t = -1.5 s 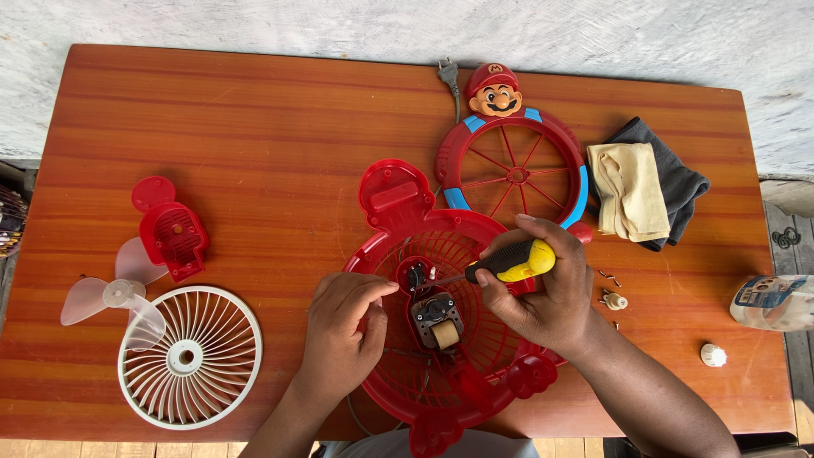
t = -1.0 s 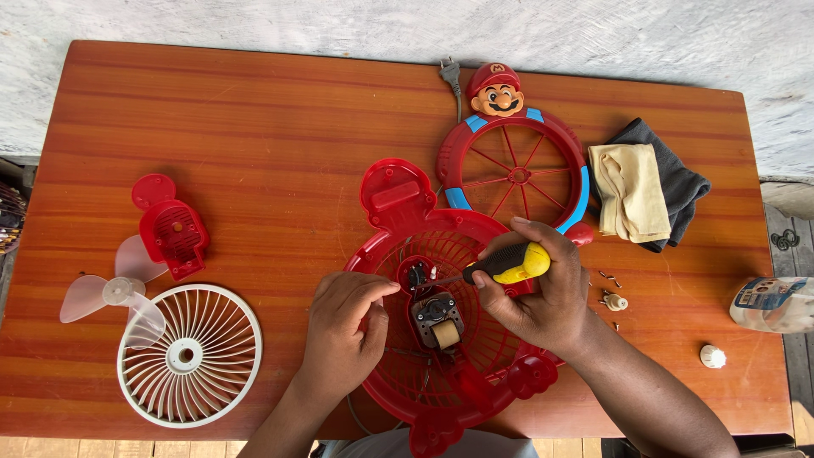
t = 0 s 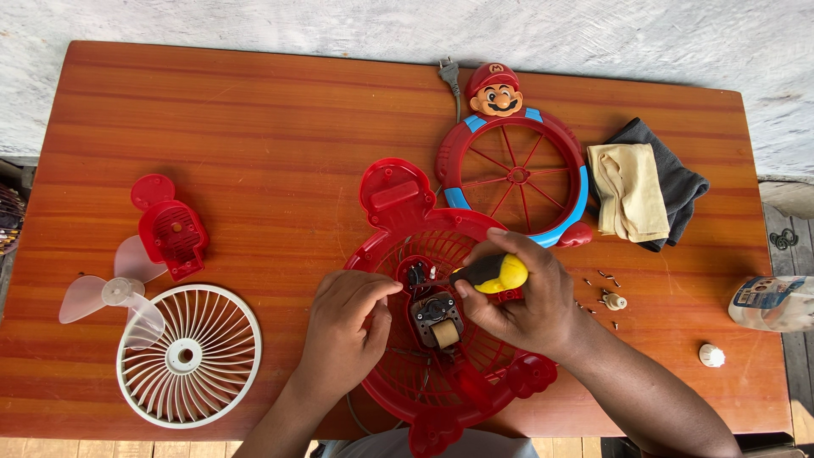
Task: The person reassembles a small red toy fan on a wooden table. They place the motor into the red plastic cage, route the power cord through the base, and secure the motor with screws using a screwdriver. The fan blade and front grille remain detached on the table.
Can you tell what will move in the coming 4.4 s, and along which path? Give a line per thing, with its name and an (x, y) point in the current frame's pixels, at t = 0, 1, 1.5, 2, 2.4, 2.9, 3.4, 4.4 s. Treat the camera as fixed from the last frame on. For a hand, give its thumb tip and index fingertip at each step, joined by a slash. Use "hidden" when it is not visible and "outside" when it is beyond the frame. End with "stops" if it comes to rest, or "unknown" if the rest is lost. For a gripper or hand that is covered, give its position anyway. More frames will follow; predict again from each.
yellow and black screwdriver: (477, 275) (453, 283) (452, 276) (457, 286) (469, 266) (452, 278) (460, 284) (460, 275)
left hand: (383, 302)/(396, 286) (427, 287)/(430, 282) (433, 290)/(432, 276) (430, 299)/(439, 269) (447, 284)/(450, 255) (439, 295)/(438, 263) (446, 306)/(446, 268) (428, 299)/(422, 247)
right hand: (459, 285)/(494, 233) (438, 315)/(434, 260) (431, 314)/(432, 247) (452, 320)/(444, 263) (449, 303)/(459, 237) (445, 313)/(445, 260) (446, 318)/(446, 252) (463, 297)/(448, 251)

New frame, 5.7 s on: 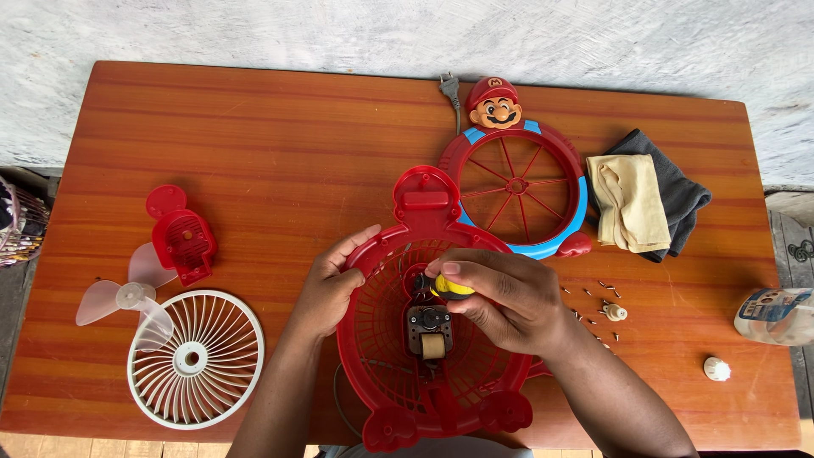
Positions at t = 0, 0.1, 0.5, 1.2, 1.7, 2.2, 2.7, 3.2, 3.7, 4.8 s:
yellow and black screwdriver: (446, 288) (446, 289) (447, 282) (450, 276) (440, 287) (445, 271) (442, 288) (645, 267) (592, 299) (517, 310)
red fan cage with motor: (431, 322) (431, 322) (432, 320) (431, 321) (431, 321) (432, 319) (430, 320) (427, 325) (419, 313) (396, 305)
left hand: (361, 280)/(377, 229) (361, 280)/(376, 229) (360, 278)/(375, 228) (359, 280)/(374, 231) (358, 279)/(372, 229) (357, 278)/(372, 230) (357, 282)/(372, 232) (344, 289)/(357, 243) (330, 294)/(340, 247) (370, 284)/(367, 288)
right hand: (448, 308)/(446, 265) (447, 311)/(447, 267) (453, 302)/(449, 261) (438, 298)/(459, 249) (435, 305)/(442, 260) (449, 293)/(447, 244) (434, 308)/(456, 260) (719, 224)/(731, 191) (597, 243)/(593, 215) (484, 298)/(493, 259)

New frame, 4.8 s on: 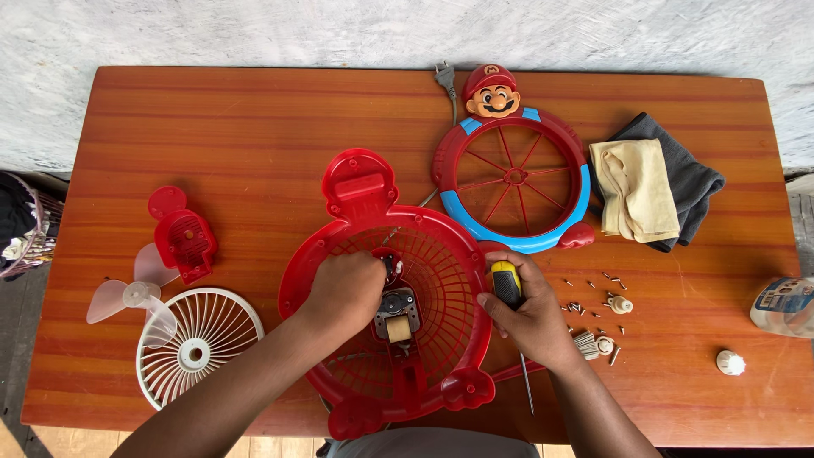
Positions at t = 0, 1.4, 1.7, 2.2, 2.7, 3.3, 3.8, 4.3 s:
yellow and black screwdriver: (514, 310) (514, 313) (516, 311) (512, 312) (514, 312) (578, 311) (676, 285) (676, 285)
left hand: (368, 287)/(365, 291) (377, 282)/(374, 289) (370, 285)/(373, 288) (382, 283)/(373, 296) (379, 280)/(372, 293) (319, 287)/(306, 259) (314, 302)/(297, 259) (298, 295)/(290, 257)
right hand: (480, 298)/(488, 259) (481, 298)/(487, 260) (482, 297)/(487, 260) (478, 299)/(484, 263) (480, 297)/(486, 260) (592, 264)/(592, 231) (760, 300)/(757, 283) (666, 302)/(661, 292)

